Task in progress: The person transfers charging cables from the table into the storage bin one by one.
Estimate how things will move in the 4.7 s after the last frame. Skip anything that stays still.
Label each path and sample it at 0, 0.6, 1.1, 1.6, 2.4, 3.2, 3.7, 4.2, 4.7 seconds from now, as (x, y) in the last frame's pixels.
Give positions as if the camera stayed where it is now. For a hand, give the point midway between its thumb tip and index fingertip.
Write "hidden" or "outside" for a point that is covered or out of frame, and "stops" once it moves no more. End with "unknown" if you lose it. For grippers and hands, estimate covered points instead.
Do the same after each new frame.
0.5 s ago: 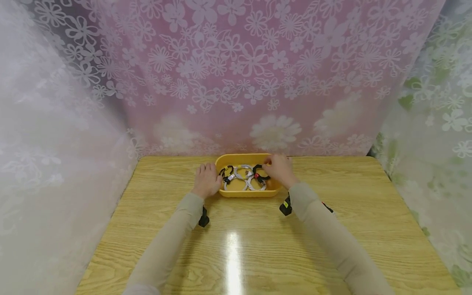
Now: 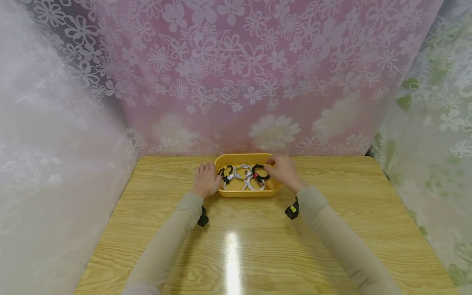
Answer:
right hand: (269, 165) (278, 168) (291, 174) (307, 183) (327, 197) (327, 205) (326, 207) (325, 206) (318, 201)

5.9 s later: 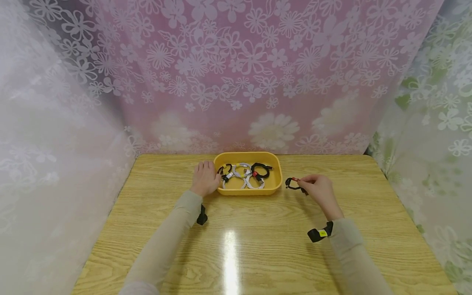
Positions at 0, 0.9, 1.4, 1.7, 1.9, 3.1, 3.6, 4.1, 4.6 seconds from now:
small coiled black cable with red tie: (294, 184) (278, 176) (271, 176) (269, 178) (268, 179) stops
right hand: (303, 181) (285, 172) (277, 172) (274, 172) (272, 174) (272, 179) (273, 178) (272, 175) (274, 174)

